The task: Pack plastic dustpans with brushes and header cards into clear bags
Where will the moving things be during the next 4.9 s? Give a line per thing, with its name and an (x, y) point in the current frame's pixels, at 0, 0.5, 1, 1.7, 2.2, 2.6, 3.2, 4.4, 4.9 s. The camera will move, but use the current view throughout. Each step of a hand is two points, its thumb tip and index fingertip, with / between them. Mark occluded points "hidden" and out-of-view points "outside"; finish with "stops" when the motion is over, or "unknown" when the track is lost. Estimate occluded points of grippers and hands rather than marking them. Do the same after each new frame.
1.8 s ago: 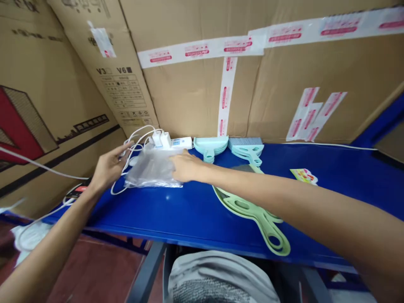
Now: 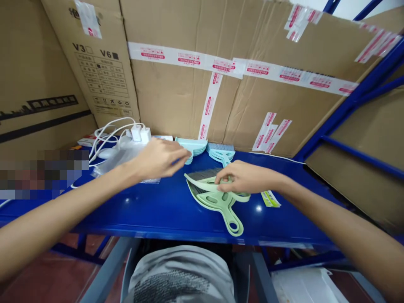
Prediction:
green dustpan: (215, 187) (189, 137) (184, 143) (191, 143) stops
green dustpan: (213, 200) (213, 200) (213, 200) (213, 200) (213, 200) (210, 187) (181, 140) (191, 139) (196, 140)
green hand brush: (211, 179) (188, 132) (183, 129) (219, 150) stops
green hand brush: (213, 197) (213, 197) (213, 197) (213, 197) (207, 188) (207, 180) (182, 136) (216, 146) (224, 149)
left hand: (187, 159)/(186, 163) (176, 151)/(179, 151) (181, 155)/(186, 154) (183, 166)/(193, 157) (183, 165)/(193, 157) (177, 153)/(184, 148) (177, 156)/(185, 155) (185, 163)/(194, 151) (190, 161)/(196, 150)
right hand: (220, 188)/(219, 190) (191, 138)/(193, 139) (184, 137)/(187, 136) (217, 157)/(220, 151) (213, 198)/(215, 194) (224, 193)/(224, 196) (182, 143)/(184, 142) (215, 153)/(221, 149) (224, 166)/(222, 163)

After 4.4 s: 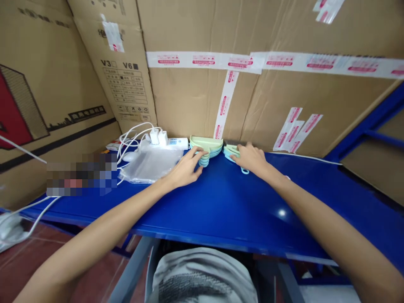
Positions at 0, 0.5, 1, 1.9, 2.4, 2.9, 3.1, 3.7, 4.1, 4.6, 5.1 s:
green hand brush: (233, 149) (241, 151) (243, 150) (239, 149) (243, 152) (242, 153) (240, 150) (240, 150) (236, 152) stops
left hand: (201, 167)/(210, 154) (206, 165)/(212, 153) (206, 165)/(210, 152) (207, 165)/(212, 149) (207, 154)/(209, 146) (207, 154)/(210, 149) (206, 154)/(209, 150) (205, 154)/(208, 151) (204, 154)/(207, 151) (206, 156)/(207, 151) (207, 164)/(208, 153)
right hand: (231, 156)/(238, 151) (242, 169)/(239, 166) (240, 169)/(241, 171) (239, 172)/(230, 165) (269, 180)/(276, 168) (241, 167)/(244, 155) (241, 171)/(236, 167) (236, 171)/(233, 163) (238, 163)/(233, 159) (237, 162)/(233, 156) (237, 169)/(232, 154)

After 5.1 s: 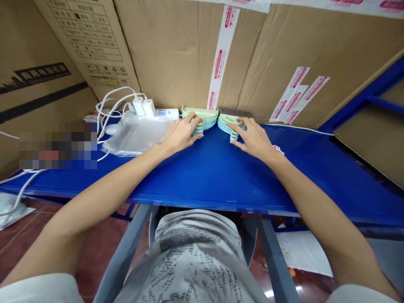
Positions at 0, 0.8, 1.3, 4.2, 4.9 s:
green dustpan: (203, 118) (203, 118) (203, 118) (193, 116) (200, 90)
green dustpan: (203, 114) (203, 114) (204, 112) (192, 111) (198, 79)
left hand: (200, 135)/(201, 122) (202, 131)/(201, 118) (202, 131)/(202, 119) (161, 71)/(169, 95) (162, 89)/(160, 112)
right hand: (232, 139)/(228, 124) (246, 130)/(250, 120) (232, 132)/(230, 129) (195, 125)/(199, 120) (216, 102)/(220, 106)

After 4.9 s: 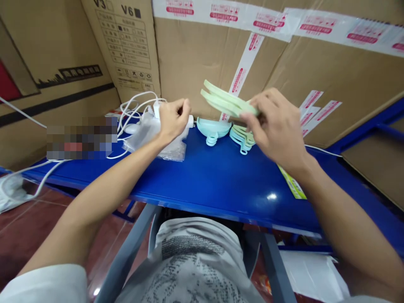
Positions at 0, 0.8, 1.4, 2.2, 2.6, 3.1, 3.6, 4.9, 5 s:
green dustpan: (223, 104) (231, 177) (224, 187) (212, 166) (216, 166) stops
green dustpan: (226, 96) (224, 171) (228, 180) (265, 176) (257, 176) (255, 174) (262, 173) stops
green hand brush: (243, 137) (243, 137) (243, 137) (243, 137) (243, 137) (243, 137) (243, 137) (207, 161) (207, 160)
green hand brush: (244, 132) (244, 132) (244, 132) (244, 132) (244, 132) (244, 132) (245, 133) (210, 155) (211, 154)
left hand: (187, 100)/(181, 119) (216, 143)/(210, 148) (213, 159)/(212, 162) (202, 160)/(206, 160) (206, 161)/(209, 158) (207, 159)/(206, 158) unknown
right hand: (239, 118)/(241, 121) (236, 219)/(238, 218) (254, 227)/(248, 225) (266, 211)/(265, 202) (248, 169)/(245, 163) (245, 166)/(239, 165) (244, 147)/(249, 142) (208, 186)/(212, 182) (207, 187)/(211, 181)

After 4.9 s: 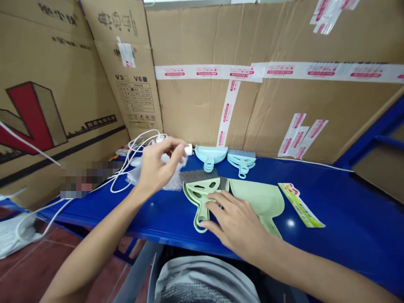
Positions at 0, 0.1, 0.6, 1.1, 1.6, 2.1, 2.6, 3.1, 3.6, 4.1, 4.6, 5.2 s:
green hand brush: (204, 183) (205, 182) (216, 181) (256, 197) (254, 191) (253, 197) (255, 195) (253, 199) stops
left hand: (185, 150)/(188, 155) (187, 171)/(191, 176) (200, 230)/(210, 210) (195, 219)/(212, 206) (194, 219)/(211, 208) (194, 219)/(208, 209) (197, 219)/(208, 209) (198, 218)/(208, 209) (197, 219)/(209, 208) (195, 218)/(209, 210) (189, 219)/(203, 213) (184, 221)/(206, 217)
right hand: (204, 217)/(208, 211) (204, 218)/(207, 211) (245, 188)/(233, 190) (287, 248)/(263, 234) (272, 228)/(261, 213) (276, 226)/(251, 207) (278, 220)/(255, 206) (267, 249)/(248, 216) (269, 258)/(248, 210) (263, 219)/(243, 208) (279, 212)/(251, 195) (277, 191)/(281, 185)

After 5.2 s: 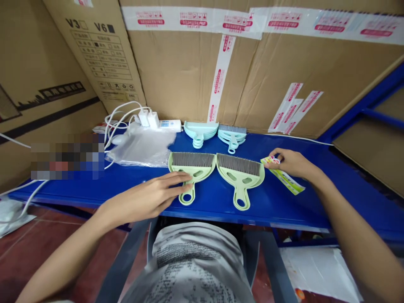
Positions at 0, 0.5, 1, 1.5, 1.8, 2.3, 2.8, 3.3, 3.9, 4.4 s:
yellow-green header card: (283, 175) (285, 172) (265, 160) (241, 146) (239, 160) (240, 165) stops
yellow-green header card: hidden hidden hidden (198, 147) (195, 150) (192, 161) (192, 161) (194, 161) stops
yellow-green header card: hidden hidden hidden (196, 141) (194, 140) (198, 143) (254, 141) (286, 170) (286, 177) (280, 178)
left hand: (174, 193)/(195, 189) (225, 197)/(244, 197) (217, 138)/(223, 130) (199, 145)/(204, 140) (198, 148)/(202, 141) (194, 149)/(198, 141) (209, 151)/(211, 144) (193, 165)/(199, 159) stops
right hand: (265, 164)/(270, 158) (277, 157)/(273, 158) unknown

